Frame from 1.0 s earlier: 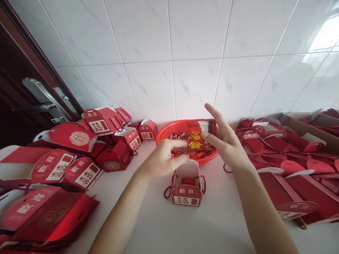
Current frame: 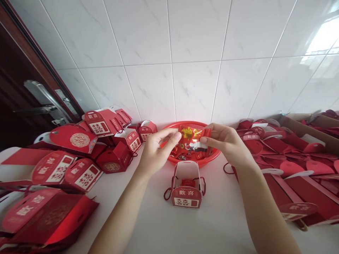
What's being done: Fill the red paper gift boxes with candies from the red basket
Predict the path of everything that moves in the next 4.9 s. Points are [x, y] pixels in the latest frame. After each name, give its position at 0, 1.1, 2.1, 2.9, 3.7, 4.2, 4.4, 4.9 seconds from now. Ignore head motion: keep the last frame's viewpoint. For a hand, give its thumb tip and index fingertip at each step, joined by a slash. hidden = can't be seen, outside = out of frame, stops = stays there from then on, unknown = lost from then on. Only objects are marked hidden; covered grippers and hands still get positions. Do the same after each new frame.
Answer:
red candy packet with bride and groom print: [193, 138] [191, 140] [189, 148] [188, 149] stops
left hand: [182, 135]/[184, 138] [179, 132]/[179, 135] [180, 132]/[179, 135] [181, 133]/[180, 135] [182, 134]/[181, 137] [181, 133]/[182, 137] [186, 136]/[184, 145] [186, 136]/[181, 148]
right hand: [199, 138]/[202, 138] [194, 150]/[187, 137] [191, 148]/[187, 151] [192, 139]/[202, 155] [192, 139]/[198, 153] [193, 137]/[201, 154] [193, 136]/[205, 152] [197, 132]/[197, 154]

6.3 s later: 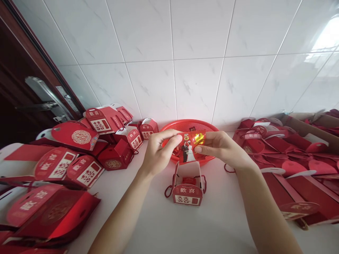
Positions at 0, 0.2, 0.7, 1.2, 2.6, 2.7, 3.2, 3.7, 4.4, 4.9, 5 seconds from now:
red candy packet with bride and groom print: [192, 147] [193, 145] [195, 146] [196, 145] [193, 144] [193, 144] [193, 144] [190, 142] [183, 140] [193, 135] [194, 135]
left hand: [182, 134]/[177, 148] [183, 134]/[179, 146] [185, 134]/[183, 145] [184, 134]/[189, 137] [184, 134]/[188, 133] [184, 135]/[188, 134] [184, 135]/[188, 134] [178, 128]/[182, 132] [170, 122]/[180, 125] [177, 129]/[179, 126] [177, 130]/[178, 124]
right hand: [195, 150]/[191, 149] [195, 151]/[190, 146] [196, 152]/[189, 146] [196, 152]/[188, 145] [195, 148]/[191, 146] [194, 150]/[192, 147] [194, 148]/[190, 145] [202, 131]/[188, 140] [191, 148]/[195, 144] [197, 144]/[200, 138] [197, 144]/[202, 138]

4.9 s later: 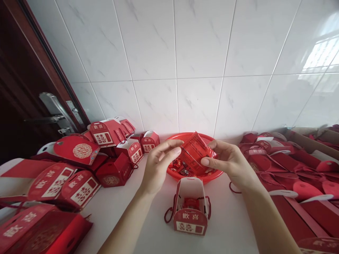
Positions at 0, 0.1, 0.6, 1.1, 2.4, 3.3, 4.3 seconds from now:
red candy packet with bride and groom print: [198, 154] [198, 153] [201, 155] [202, 155] [199, 147] [200, 147] [202, 148]
left hand: [181, 147]/[183, 143] [181, 148]/[182, 141] [183, 154]/[192, 150] [187, 157]/[193, 148] [185, 153]/[186, 142] [186, 155]/[187, 142] [185, 156]/[190, 144]
right hand: [201, 164]/[205, 156] [202, 163]/[206, 156] [206, 155]/[207, 153] [208, 152]/[207, 151] [211, 158]/[213, 141] [212, 155]/[212, 139] [215, 156]/[213, 140]

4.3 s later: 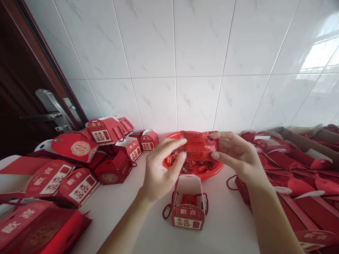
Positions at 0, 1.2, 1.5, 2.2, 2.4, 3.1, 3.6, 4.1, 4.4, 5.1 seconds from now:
left hand: [184, 154]/[188, 142] [184, 152]/[189, 141] [184, 152]/[189, 141] [184, 152]/[188, 142] [184, 153]/[189, 142] [183, 153]/[188, 141] [182, 151]/[190, 145] [184, 157]/[188, 143] [183, 153]/[187, 142] [178, 148]/[184, 148]
right hand: [212, 153]/[211, 138] [214, 154]/[212, 133] [213, 154]/[211, 134] [212, 154]/[211, 134] [212, 154]/[211, 134] [213, 154]/[211, 134] [213, 154]/[215, 136] [213, 158]/[220, 147] [214, 155]/[218, 144] [214, 148]/[210, 148]

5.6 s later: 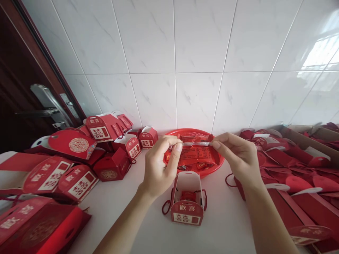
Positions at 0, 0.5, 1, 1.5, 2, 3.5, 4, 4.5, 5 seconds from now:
left hand: [180, 145]/[183, 149] [179, 144]/[183, 144] [182, 147]/[186, 144] [182, 148]/[188, 144] [181, 149]/[188, 145] [184, 148]/[189, 142] [182, 148]/[187, 146] [181, 147]/[185, 149] [180, 149]/[186, 150]
right hand: [213, 140]/[214, 150] [216, 141]/[213, 146] [212, 141]/[211, 145] [214, 141]/[212, 145] [214, 140]/[211, 145] [209, 147]/[212, 144] [209, 149]/[211, 147] [208, 147]/[210, 146] [212, 143]/[214, 145]

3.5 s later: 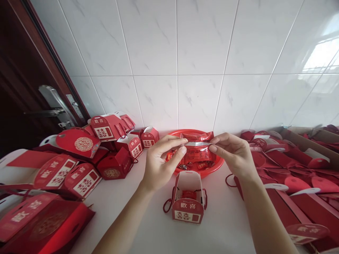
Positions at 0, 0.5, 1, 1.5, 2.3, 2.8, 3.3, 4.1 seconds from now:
red candy packet with bride and groom print: [197, 147] [196, 147] [196, 146] [198, 145] [198, 146] [193, 149] [190, 159] [196, 147]
left hand: [186, 148]/[190, 142] [184, 147]/[189, 146] [183, 147]/[187, 149] [182, 148]/[188, 150] [186, 146]/[184, 138] [185, 143]/[186, 143] [189, 147]/[194, 149] [194, 154]/[190, 141]
right hand: [209, 147]/[212, 144] [209, 149]/[211, 147] [208, 146]/[210, 146] [212, 143]/[215, 145] [213, 143]/[216, 137] [207, 148]/[208, 145] [196, 169]/[187, 153] [193, 152]/[200, 149]

